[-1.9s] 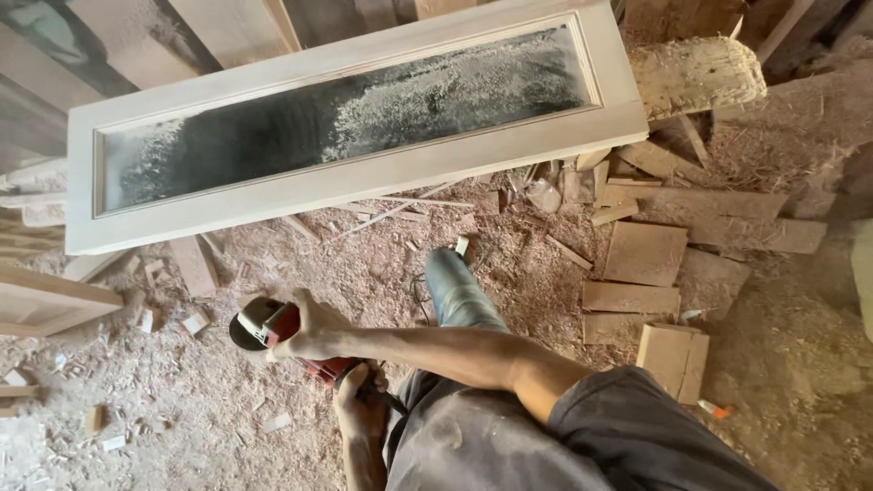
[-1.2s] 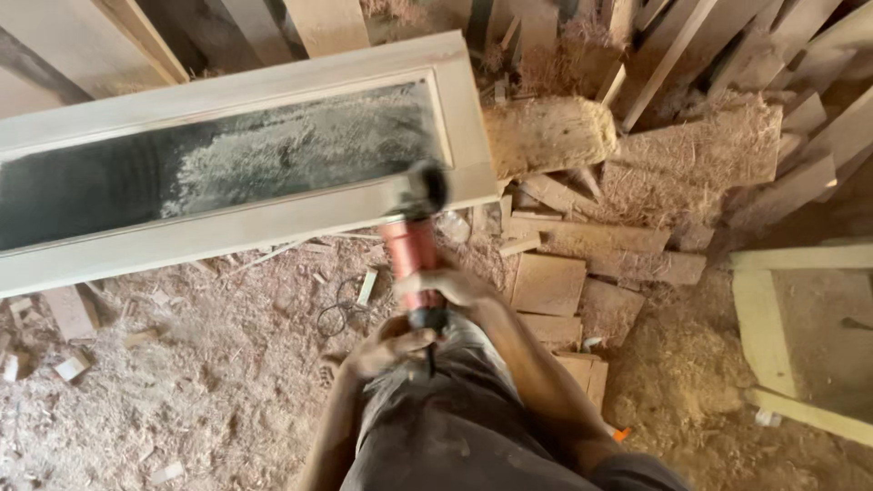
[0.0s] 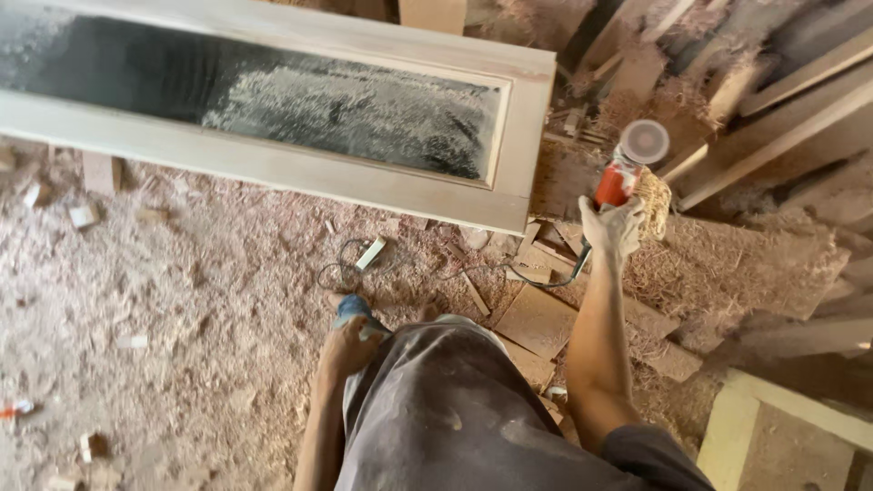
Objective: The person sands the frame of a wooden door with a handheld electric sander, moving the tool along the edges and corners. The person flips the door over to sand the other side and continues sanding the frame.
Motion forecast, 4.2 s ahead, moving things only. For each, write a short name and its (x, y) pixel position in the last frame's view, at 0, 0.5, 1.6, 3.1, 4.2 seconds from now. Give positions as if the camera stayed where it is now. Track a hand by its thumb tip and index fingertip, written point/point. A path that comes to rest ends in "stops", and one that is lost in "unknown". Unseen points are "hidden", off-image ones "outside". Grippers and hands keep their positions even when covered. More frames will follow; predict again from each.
red electric sander: (618, 181) (616, 187) (721, 227) stops
wooden door with glass panel: (239, 93) (239, 93) (211, 16) outside (224, 77)
left hand: (376, 333)/(369, 327) (318, 261)/(313, 270) (247, 133)/(266, 100) (210, 84)/(235, 89) (192, 144)/(224, 162)
right hand: (582, 201)/(635, 203) (580, 211)/(637, 212) (384, 173)/(390, 122) outside (412, 21)/(443, 45)

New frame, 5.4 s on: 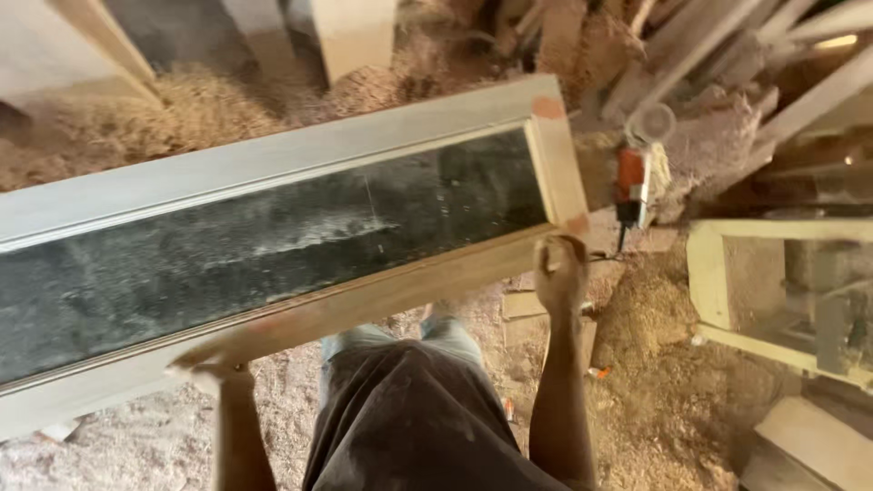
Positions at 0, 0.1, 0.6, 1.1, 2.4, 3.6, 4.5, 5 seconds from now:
red electric sander: (633, 170) (633, 170) (614, 120) (606, 195) (436, 319) (498, 245) (496, 242) (562, 233)
wooden door with glass panel: (252, 248) (265, 236) (277, 189) stops
left hand: (186, 332)/(214, 322) (209, 310)/(239, 302) (446, 325)/(438, 328) (395, 357)/(385, 353) (395, 390)/(402, 381) (228, 277)/(248, 279) (213, 268)/(244, 271) (222, 270)/(248, 270)
right hand: (542, 245)/(549, 241) (598, 244)/(601, 242) (594, 146)/(632, 129) (596, 202)/(591, 194) (461, 290)/(445, 290) (474, 249)/(490, 221) (483, 253)/(493, 213) (542, 242)/(570, 212)

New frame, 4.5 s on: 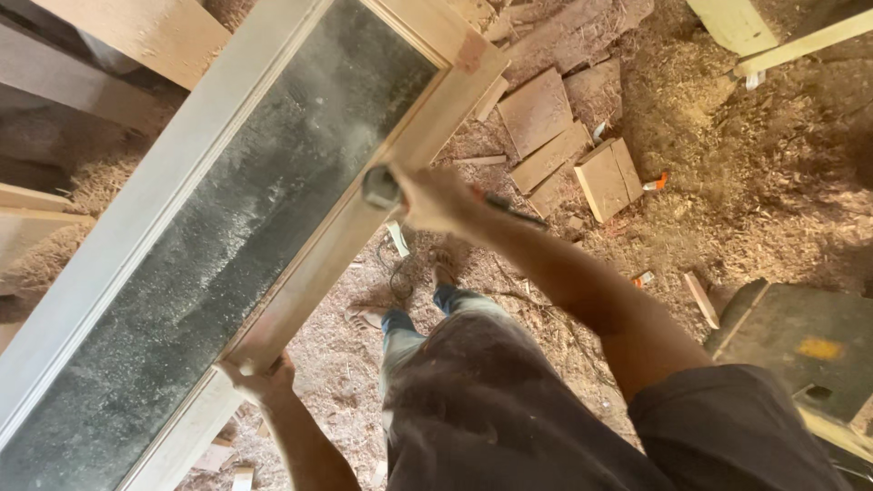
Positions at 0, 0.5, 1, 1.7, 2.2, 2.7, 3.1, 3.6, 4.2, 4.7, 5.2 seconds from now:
red electric sander: (416, 194) (487, 130) (351, 284) (416, 168) (269, 340) (395, 179) (312, 289) (201, 459) (257, 396) (266, 361) (137, 486)
left hand: (207, 363)/(237, 345) (218, 358)/(242, 340) (218, 350)/(246, 341) (135, 457)/(162, 423) (147, 449)/(179, 422) (147, 442)/(171, 424) (148, 461)/(175, 435) outside outside outside outside
right hand: (410, 213)/(396, 165) (473, 154)/(484, 100) (348, 296)/(331, 259) (405, 192)/(406, 144) (256, 341)/(240, 321) (384, 202)/(391, 145) (314, 312)/(312, 269) (191, 470)/(178, 446) (257, 411)/(257, 373) (263, 372)/(255, 333) outside/(115, 463)

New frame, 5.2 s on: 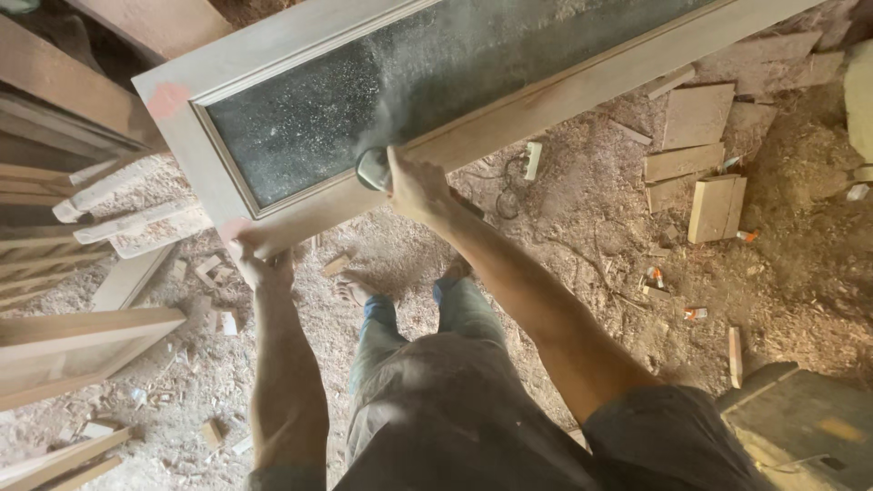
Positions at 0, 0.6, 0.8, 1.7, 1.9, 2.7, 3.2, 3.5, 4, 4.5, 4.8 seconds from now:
red electric sander: (402, 180) (610, 101) (599, 109) (248, 230) (242, 233) (404, 170) (342, 205) (279, 238) (248, 250) (364, 185) (479, 154)
left hand: (231, 241)/(244, 237) (222, 236)/(233, 228) (220, 252)/(220, 246) (196, 278)/(232, 249) (220, 268)/(266, 237) (194, 256)/(213, 251) (173, 261)/(202, 242) (205, 279)/(239, 250) (213, 272)/(239, 238) (175, 263)/(199, 246) (165, 276)/(192, 259)
right hand: (399, 191)/(398, 148) (593, 113)/(628, 67) (577, 119)/(614, 77) (255, 249)/(253, 204) (253, 253)/(250, 203) (401, 192)/(419, 153) (344, 221)/(353, 185) (284, 253)/(284, 212) (256, 263)/(249, 219) (364, 207)/(376, 170) (467, 170)/(492, 131)

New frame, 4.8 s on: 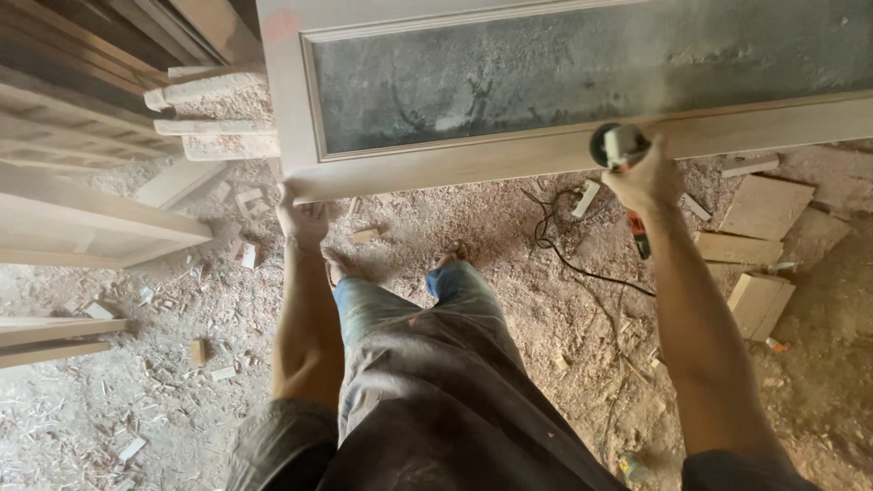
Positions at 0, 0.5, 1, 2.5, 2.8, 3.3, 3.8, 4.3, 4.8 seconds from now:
red electric sander: (623, 166) (504, 158) (372, 172) (323, 183) (341, 237) (354, 208) (330, 123) (343, 247) (305, 139)
left hand: (281, 187)/(304, 180) (293, 220)/(337, 202) (321, 234)/(357, 201) (284, 332)/(295, 318) (306, 297)/(336, 275) (324, 276)/(332, 286) (322, 272)/(329, 284) (301, 298)/(321, 265) (331, 278)/(309, 295)
right hand: (607, 178)/(645, 149) (501, 180)/(515, 146) (375, 192)/(367, 146) (337, 199)/(314, 164) (354, 248)/(330, 222) (368, 220)/(340, 181) (340, 145)/(320, 95) (356, 248)/(326, 227) (322, 152)/(297, 104)

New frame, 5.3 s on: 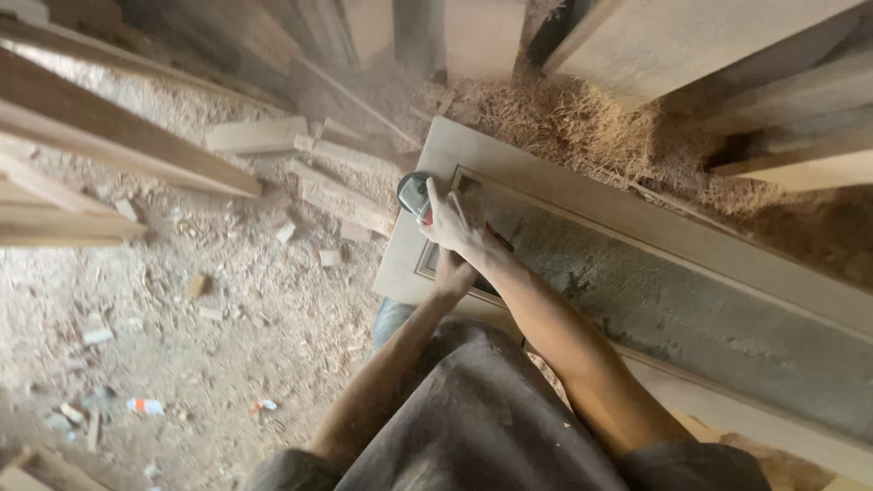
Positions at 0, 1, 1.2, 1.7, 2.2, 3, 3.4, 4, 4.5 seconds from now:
red electric sander: (430, 206) (611, 183) (666, 208) (590, 159) (464, 132) (685, 215) (773, 258) (855, 303) (648, 207)
left hand: (480, 252)/(461, 225) (662, 231)/(648, 209) (714, 262)/(700, 239) (631, 214)/(620, 194) (513, 168)/(503, 152) (712, 275)/(700, 254) (785, 321)/(773, 300) (854, 359)/(842, 340) (674, 265)/(663, 248)
right hand: (427, 221)/(434, 175) (600, 200)/(630, 174) (647, 224)/(694, 204) (577, 178)/(617, 147) (459, 142)/(476, 104) (670, 231)/(707, 210) (753, 270)/(801, 256) (818, 307)/outside (640, 221)/(667, 190)

